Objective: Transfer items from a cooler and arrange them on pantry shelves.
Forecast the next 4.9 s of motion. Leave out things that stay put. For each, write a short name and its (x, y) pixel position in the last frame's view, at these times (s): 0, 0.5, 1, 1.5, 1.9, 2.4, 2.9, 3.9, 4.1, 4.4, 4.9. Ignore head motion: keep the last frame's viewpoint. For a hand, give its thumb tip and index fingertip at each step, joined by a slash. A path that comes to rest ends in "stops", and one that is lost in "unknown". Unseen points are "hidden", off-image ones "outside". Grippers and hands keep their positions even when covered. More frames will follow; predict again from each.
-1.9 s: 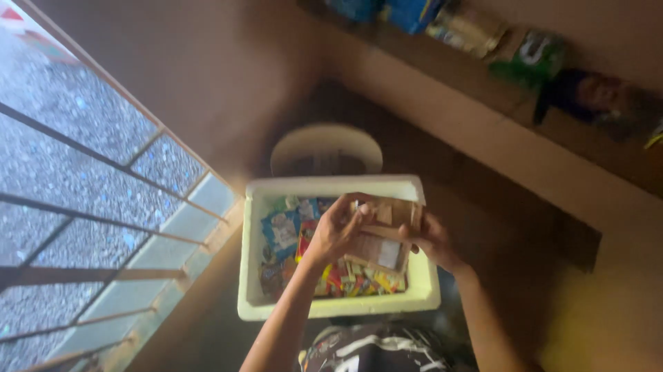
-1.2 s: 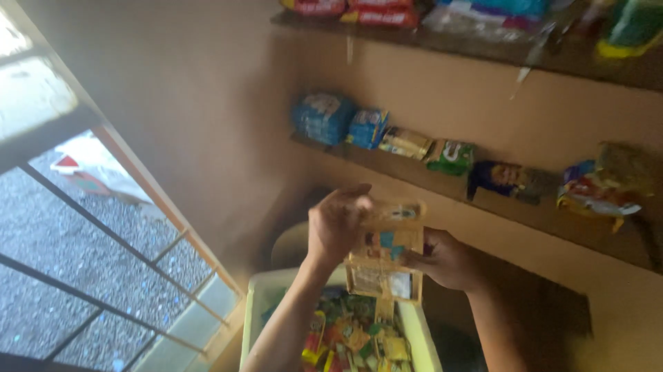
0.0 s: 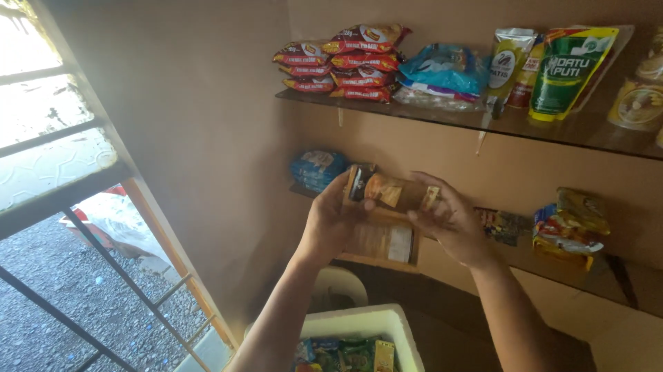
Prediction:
brown coffee sachet strip: (387, 210) (386, 197) (373, 198) (359, 206) (348, 241) (375, 244) (403, 173) (395, 179) stops
left hand: (373, 201)/(369, 172) (366, 205)/(348, 159) (348, 192)/(350, 171) (339, 199)/(328, 172) (324, 235)/(319, 217) (364, 251)/(352, 232) (389, 174)/(390, 175) (383, 263)/(382, 263) (370, 357)/(369, 355) outside outside
right hand: (420, 212)/(412, 176) (433, 215)/(402, 209) (396, 219)/(397, 201) (374, 229)/(381, 197) (371, 243)/(375, 221) (389, 254)/(394, 241) (415, 186)/(417, 175) (399, 271)/(396, 264) (387, 353)/(386, 346) outside outside

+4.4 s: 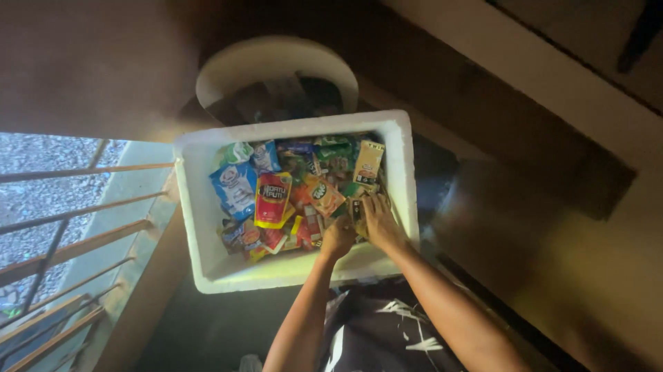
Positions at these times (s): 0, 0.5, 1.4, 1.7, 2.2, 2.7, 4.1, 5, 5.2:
brown coffee sachet strip: (360, 215) (357, 213) (318, 310) hidden hidden hidden (341, 220) outside outside
left hand: (352, 227)/(351, 219) (346, 223)/(343, 216) (196, 291)/(274, 189) unknown
right hand: (364, 221)/(365, 195) (359, 225)/(369, 201) (447, 344)/(508, 215) unknown

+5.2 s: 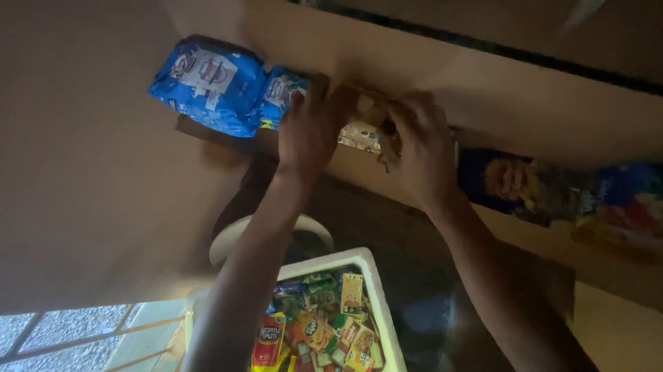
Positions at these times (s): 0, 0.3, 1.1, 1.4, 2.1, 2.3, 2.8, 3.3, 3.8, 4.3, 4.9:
green-topped Menudo mix packet: (344, 330) (344, 330) (344, 330) (342, 333) (335, 336) (329, 323) outside hidden hidden outside (395, 350)
left hand: (342, 112)/(346, 80) (354, 123)/(359, 92) (336, 343)/(335, 340) (340, 356)/(331, 344) (325, 357)/(316, 345) (325, 358)/(311, 330) outside unknown
right hand: (380, 132)/(390, 102) (378, 133)/(378, 113) (354, 349)/(358, 331) (351, 346)/(357, 326) (334, 348)/(335, 336) (335, 337)/(343, 332) unknown

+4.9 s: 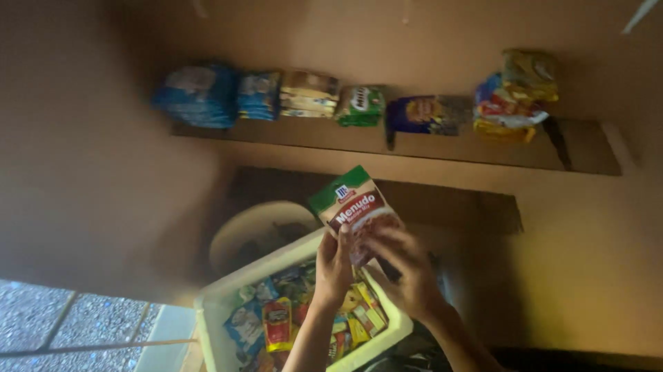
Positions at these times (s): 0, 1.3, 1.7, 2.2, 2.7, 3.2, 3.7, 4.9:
green-topped Menudo mix packet: (359, 214) (500, 169) (571, 161) (566, 131) (581, 126) hidden hidden hidden
yellow oyster sauce sachet: hidden hidden hidden hidden hidden hidden (332, 354) (296, 275)
left hand: (345, 228)/(358, 222) (492, 191)/(473, 160) (553, 193)/(540, 166) (585, 177)/(571, 143) (575, 182)/(589, 149) (385, 290)/(384, 281) (320, 358)/(313, 351) (280, 276)/(262, 262)
right hand: (365, 270)/(367, 237) (530, 184)/(534, 169) (608, 174)/(622, 160) (599, 156)/(603, 130) (600, 155)/(606, 134) (395, 284)/(387, 275) (339, 356)/(339, 344) (319, 283)/(314, 275)

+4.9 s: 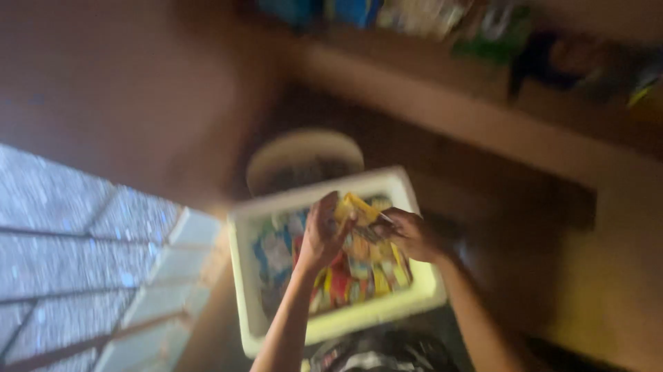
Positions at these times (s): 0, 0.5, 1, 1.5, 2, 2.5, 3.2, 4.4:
yellow oyster sauce sachet: (362, 214) hidden hidden hidden (494, 223) (560, 214) (633, 147) (555, 58)
left hand: (352, 212)/(332, 192) (493, 77)/(484, 57) (578, 122)/(624, 8) (428, 71)/outside (433, 163)/(429, 125) (499, 206)/(490, 173) (571, 160)/(567, 134) (492, 95)/(492, 68)
right hand: (379, 227)/(373, 217) (552, 131)/(550, 73) unknown

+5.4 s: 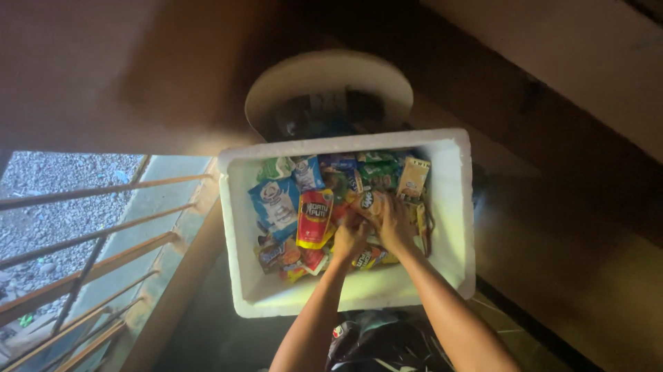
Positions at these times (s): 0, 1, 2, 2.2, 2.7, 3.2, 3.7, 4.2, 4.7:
orange Tang sachet: (367, 204) outside hidden hidden hidden outside outside hidden hidden
right hand: (376, 214)/(379, 192) outside unknown

